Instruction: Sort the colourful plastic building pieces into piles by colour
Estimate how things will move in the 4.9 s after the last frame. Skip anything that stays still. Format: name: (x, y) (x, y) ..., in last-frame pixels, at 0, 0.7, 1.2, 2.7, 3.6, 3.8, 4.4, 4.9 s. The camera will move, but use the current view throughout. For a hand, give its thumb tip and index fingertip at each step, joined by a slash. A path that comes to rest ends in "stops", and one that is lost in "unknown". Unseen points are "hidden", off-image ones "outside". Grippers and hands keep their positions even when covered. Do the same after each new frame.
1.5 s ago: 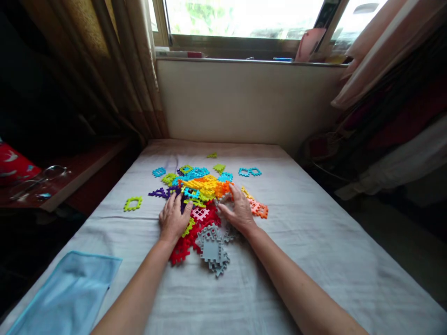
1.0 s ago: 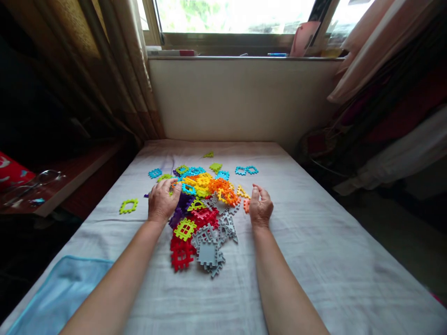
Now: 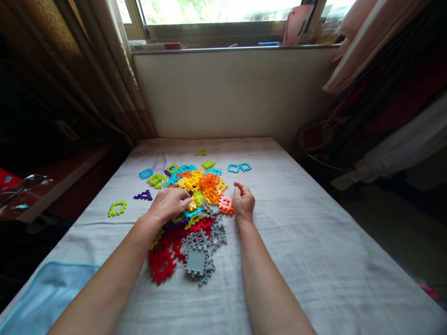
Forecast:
heap of colourful building pieces: (191, 210) (185, 204) (183, 203) (188, 214) (189, 211) (189, 213) (193, 217) (192, 221)
left hand: (189, 199)/(190, 201) (228, 194)/(225, 192) (217, 189)/(219, 188) (157, 195)/(148, 197) (172, 176)/(173, 176) (161, 188)/(162, 183) (156, 196)/(156, 188) (162, 199)/(162, 188)
right hand: (235, 188)/(231, 184) (238, 189)/(233, 184) (238, 188)/(233, 183) (237, 187)/(234, 183) (224, 188)/(222, 186) (239, 178)/(238, 173) (204, 157)/(205, 160) (176, 174)/(182, 177)

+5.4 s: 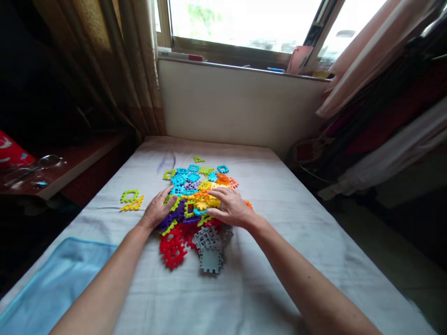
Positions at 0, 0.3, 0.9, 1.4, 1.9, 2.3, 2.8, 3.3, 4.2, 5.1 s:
heap of colourful building pieces: (196, 207) (198, 203) (207, 199) (198, 195) (202, 201) (201, 193) stops
solid red square piece: hidden hidden hidden hidden hidden hidden (220, 199) (220, 199) (250, 192) (254, 191)
left hand: (176, 197)/(173, 187) (178, 257)/(176, 216) (183, 204)/(174, 190) (200, 205)/(193, 189) (206, 261)/(201, 221) (195, 203)/(186, 188) (149, 191)/(151, 189) (137, 189)/(147, 186) stops
right hand: (205, 217)/(203, 197) (205, 265)/(199, 223) (241, 199)/(249, 188) (206, 181)/(208, 175) (223, 260)/(222, 222) (207, 196)/(215, 181) (248, 193)/(244, 193) (231, 199)/(231, 196) (256, 192)/(255, 191) (248, 195)/(245, 194)

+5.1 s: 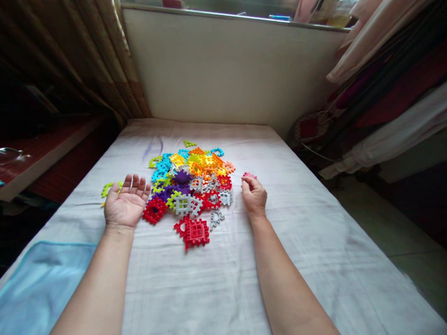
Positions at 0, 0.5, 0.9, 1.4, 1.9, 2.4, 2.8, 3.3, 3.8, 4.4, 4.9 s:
grey square piece: (226, 196) (226, 196) (227, 195) (269, 183) (275, 185) stops
red piece with round hole: (212, 200) (212, 200) (212, 200) (212, 200) (212, 200) (212, 200) (212, 202) (234, 185) (245, 182) stops
right hand: (243, 181)/(240, 179) (225, 202)/(225, 192) (231, 202)/(228, 192) (268, 187)/(270, 184) (276, 191)/(272, 186) (248, 182)/(243, 180) (218, 193)/(217, 194) (239, 182)/(238, 181) (255, 179)/(254, 178) (205, 225)/(202, 217) (200, 237)/(199, 219)

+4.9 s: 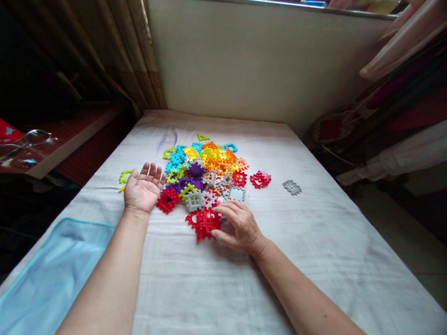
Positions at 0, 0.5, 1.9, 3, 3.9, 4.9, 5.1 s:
red window square piece: (208, 221) (261, 182) stops
red square piece: hidden (208, 226) (208, 226) (209, 224) (269, 189) stops
right hand: (212, 230)/(212, 212) (259, 188)/(265, 182) (242, 197)/(239, 193) (206, 232)/(203, 224) (262, 190)/(266, 186) (219, 217)/(217, 211) (212, 229)/(209, 217)

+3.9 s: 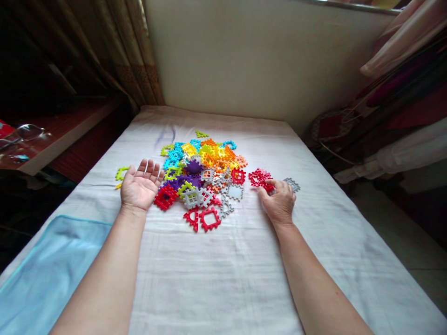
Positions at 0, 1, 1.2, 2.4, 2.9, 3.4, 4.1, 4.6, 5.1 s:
red square frame piece: (210, 220) (210, 220) (210, 219) (268, 184) stops
red triangle piece: (192, 219) (192, 219) (192, 219) (192, 219) (192, 219) (190, 218) (190, 238) (260, 166) (262, 176)
grey window square piece: (193, 197) (193, 197) (193, 197) (193, 197) (193, 197) (193, 197) (187, 222) stops
right hand: (261, 187)/(264, 183) (217, 215)/(216, 209) (210, 227)/(207, 214) (261, 184)/(270, 181) (251, 187)/(252, 184) (194, 232)/(192, 219) (195, 232)/(199, 232) (266, 160)/(264, 166) (271, 169)/(268, 173)

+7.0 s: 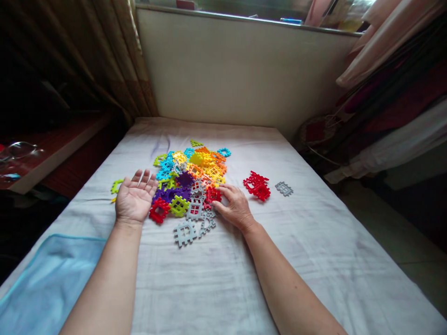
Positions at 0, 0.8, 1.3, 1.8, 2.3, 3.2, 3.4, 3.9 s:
red lattice square piece: (213, 195) (249, 182) (248, 183) (245, 185) (245, 185) (245, 185) (245, 185) hidden
red square frame piece: (159, 211) (159, 211) (159, 211) (159, 211) (158, 213) (172, 220) (173, 222) (237, 180)
left hand: (128, 175)/(139, 173) (130, 176)/(140, 173) (130, 176)/(140, 173) (130, 174)/(140, 174) (132, 178)/(140, 174) (151, 180)/(153, 177) (147, 180)/(148, 176) (142, 179)/(140, 176)
right hand: (214, 201)/(214, 190) (242, 183)/(246, 177) (244, 185)/(248, 179) (219, 190)/(218, 188) (192, 212)/(187, 207) (180, 227)/(172, 225) (183, 225)/(174, 224) (243, 182)/(240, 180)

